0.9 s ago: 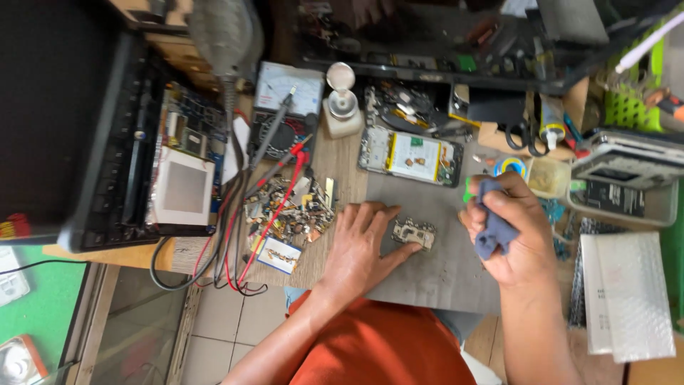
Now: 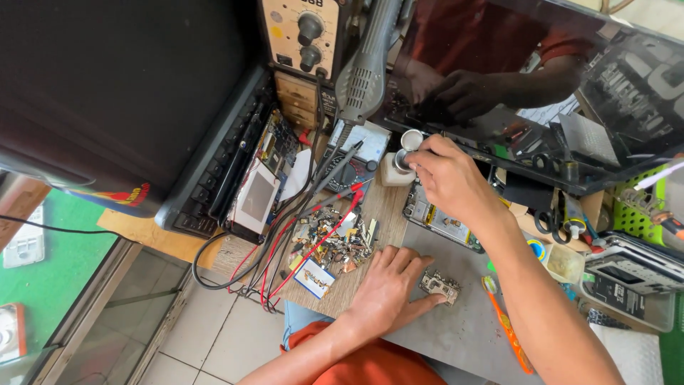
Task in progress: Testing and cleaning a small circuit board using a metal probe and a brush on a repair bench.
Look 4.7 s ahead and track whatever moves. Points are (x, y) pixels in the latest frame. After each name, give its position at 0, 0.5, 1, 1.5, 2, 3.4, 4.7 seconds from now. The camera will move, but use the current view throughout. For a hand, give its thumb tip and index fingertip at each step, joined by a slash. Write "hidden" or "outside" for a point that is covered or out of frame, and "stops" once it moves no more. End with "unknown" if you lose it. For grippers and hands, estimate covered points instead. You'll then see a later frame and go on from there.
blue-grey cleaning cloth: (406, 160) (465, 222) (465, 307) hidden hidden hidden hidden
left hand: (444, 296)/(431, 258) (452, 309)/(418, 278) (440, 307)/(428, 266) (445, 304)/(430, 265) (444, 304)/(429, 266) (445, 303)/(430, 267) (446, 297)/(428, 262)
right hand: (421, 164)/(407, 161) (454, 213)/(451, 206) (463, 299)/(453, 289) (461, 300)/(451, 295) (461, 291)/(450, 290) (462, 285)/(451, 280) (460, 285)/(447, 279)

